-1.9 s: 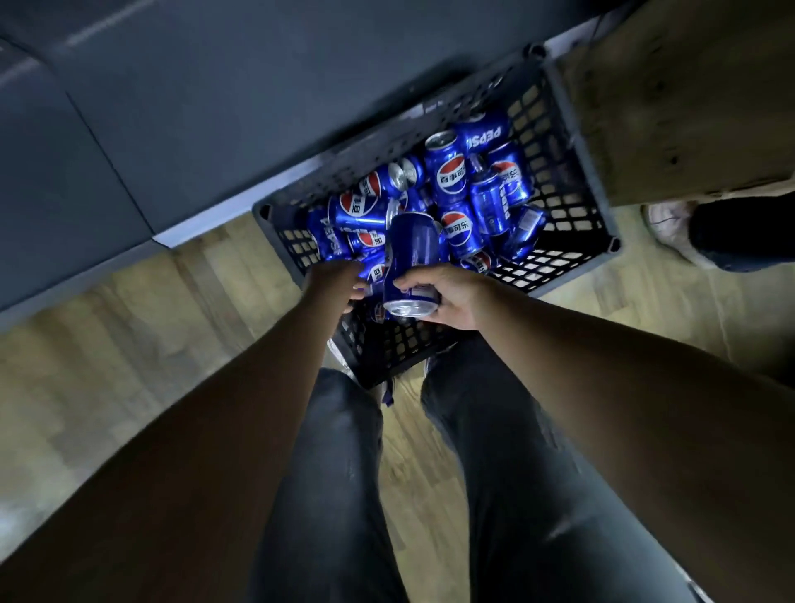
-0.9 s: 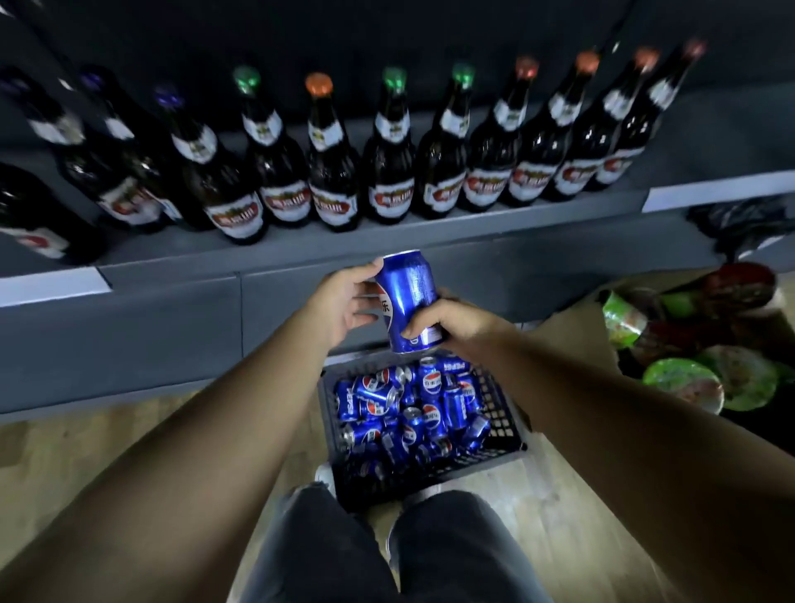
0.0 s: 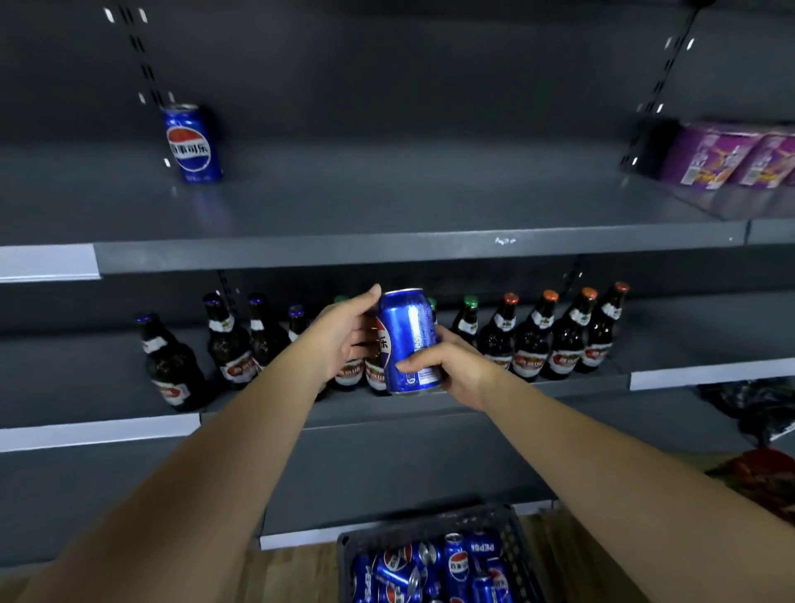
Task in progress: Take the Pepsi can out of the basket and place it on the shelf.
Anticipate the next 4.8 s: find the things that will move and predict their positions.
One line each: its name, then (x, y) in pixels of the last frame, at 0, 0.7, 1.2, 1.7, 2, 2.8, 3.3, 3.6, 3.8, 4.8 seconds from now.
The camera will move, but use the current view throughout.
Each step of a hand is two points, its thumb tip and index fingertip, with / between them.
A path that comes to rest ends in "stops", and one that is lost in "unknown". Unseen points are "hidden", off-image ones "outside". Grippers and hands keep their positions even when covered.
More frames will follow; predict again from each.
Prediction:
blue Pepsi can: (407, 341) (387, 287) (369, 283) (369, 278) (370, 280) (371, 258) (372, 263) (376, 258) (378, 261) (388, 267)
left hand: (384, 289)/(394, 308) (409, 238)/(389, 242) (377, 229)/(375, 242) (384, 219)/(365, 235) (379, 223)/(372, 234) (367, 185)/(357, 201) (376, 193)/(372, 213) (385, 186)/(371, 207) (382, 190)/(386, 209) (343, 178)/(378, 208)
right hand: (399, 375)/(390, 337) (372, 322)/(376, 288) (348, 311)/(354, 291) (344, 309)/(367, 276) (344, 307)/(358, 291) (346, 296)/(352, 269) (355, 302)/(347, 278) (349, 298)/(358, 260) (360, 297)/(352, 277) (375, 313)/(379, 274)

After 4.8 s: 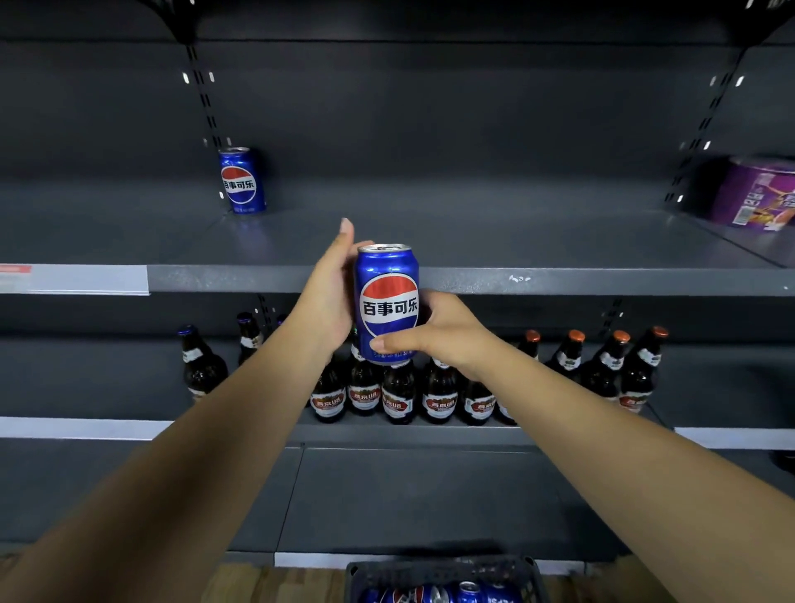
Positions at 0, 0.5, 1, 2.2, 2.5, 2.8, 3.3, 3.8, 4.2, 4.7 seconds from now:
blue Pepsi can: (386, 303) (352, 224) (304, 197) (277, 181) stops
left hand: (351, 219)/(385, 246) (310, 231)/(317, 233) (277, 216)/(280, 215) (252, 203)/(253, 203) (253, 205)/(253, 205) (251, 206)/(254, 207) (272, 214)/(277, 219) (309, 238)/(305, 234) (340, 314)/(339, 300) (388, 406)/(391, 386)
right hand: (372, 346)/(380, 309) (332, 265)/(351, 235) (286, 227)/(308, 205) (266, 204)/(293, 189) (267, 206)/(299, 186) (267, 206)/(308, 183) (295, 208)/(315, 210) (334, 236)/(349, 235) (375, 313)/(387, 302) (405, 405)/(409, 389)

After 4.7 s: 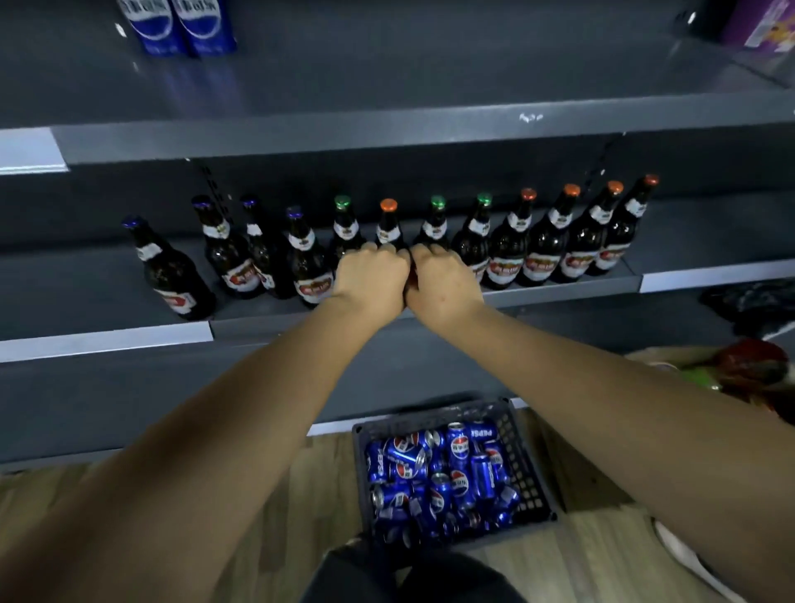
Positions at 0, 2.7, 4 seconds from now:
blue Pepsi can: (421, 512) (420, 515) (439, 446)
left hand: (394, 276)/(394, 256) (403, 512)/(402, 517) (379, 491)/(380, 497)
right hand: (413, 273)/(414, 257) (414, 534)/(432, 499) (435, 460)/(442, 454)

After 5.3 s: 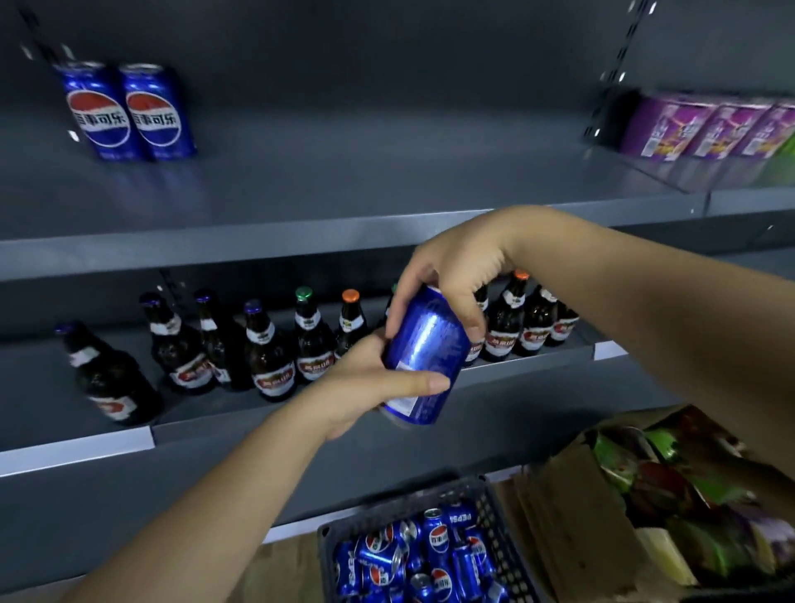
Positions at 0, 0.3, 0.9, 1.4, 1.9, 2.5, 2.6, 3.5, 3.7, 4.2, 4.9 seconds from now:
blue Pepsi can: (425, 354) (388, 326) (391, 317) (383, 298) (376, 306) (379, 283) (384, 287) (302, 129) (264, 98) (219, 117) (210, 112)
left hand: (446, 398)/(439, 344) (428, 343)/(393, 320) (422, 319)/(407, 307) (408, 317)/(394, 297) (417, 319)/(391, 303) (438, 351)/(377, 291) (438, 348)/(389, 299) (246, 165)/(251, 135) (220, 144)/(234, 145) (195, 158)/(204, 161) (181, 151)/(191, 154)
right hand: (480, 342)/(393, 341) (431, 302)/(372, 248) (393, 270)/(358, 274) (389, 248)/(338, 265) (356, 253)/(350, 265) (350, 251)/(373, 242) (349, 262)/(377, 242) (263, 164)/(301, 153) (229, 126)/(268, 122) (199, 147)/(230, 144) (180, 135)/(245, 126)

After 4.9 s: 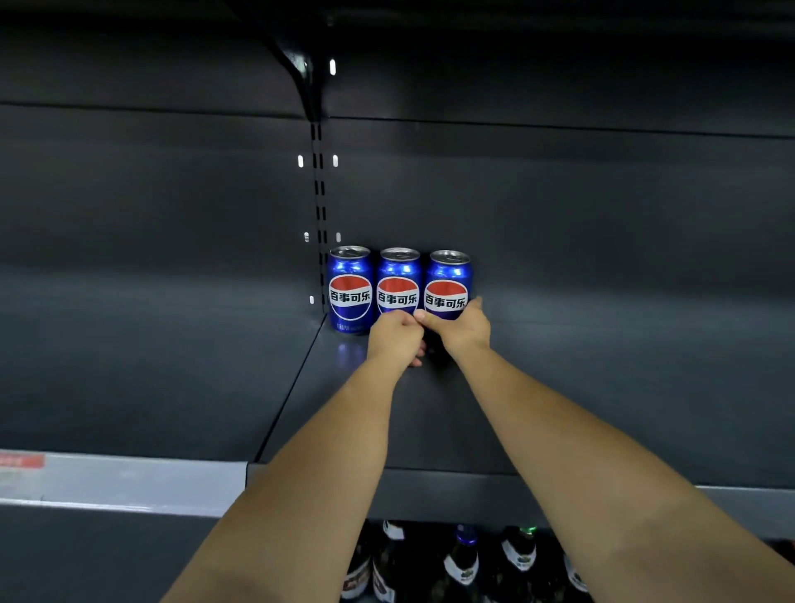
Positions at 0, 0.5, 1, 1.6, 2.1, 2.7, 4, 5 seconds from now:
left hand: (412, 328)/(422, 332) (412, 337)/(426, 320) (418, 341)/(432, 328) (539, 437)/(538, 409) outside/(646, 592) outside outside outside
right hand: (413, 312)/(466, 300) (429, 319)/(454, 303) (442, 326)/(476, 312) (577, 461)/(579, 411) outside/(687, 566) outside outside outside

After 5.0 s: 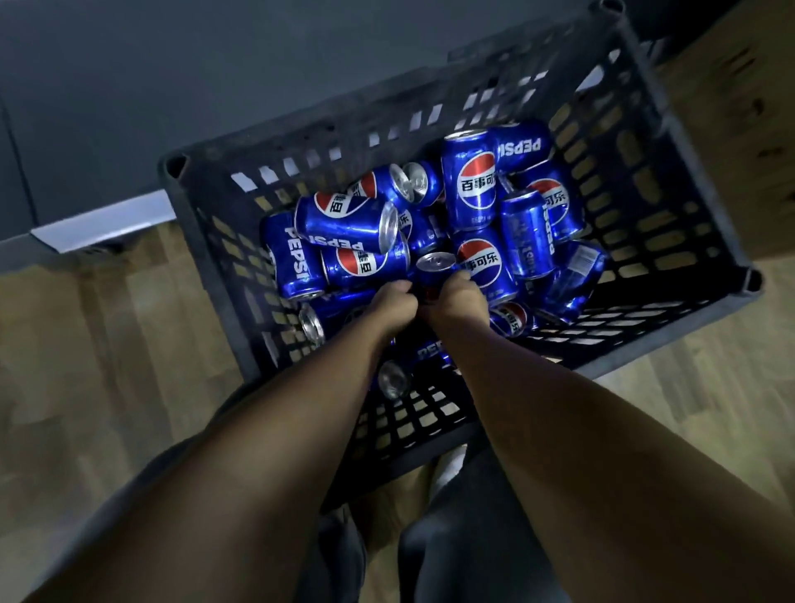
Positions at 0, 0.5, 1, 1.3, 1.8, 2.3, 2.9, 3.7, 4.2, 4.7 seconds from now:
blue Pepsi can: (436, 275) (427, 279) (438, 290) (457, 299) hidden hidden hidden hidden hidden hidden
left hand: (416, 305)/(422, 299) (407, 273)/(411, 289) (401, 303)/(403, 313) (405, 328)/(423, 339) unknown
right hand: (414, 303)/(461, 281) (405, 281)/(442, 263) (419, 300)/(451, 253) (434, 312)/(489, 243) unknown

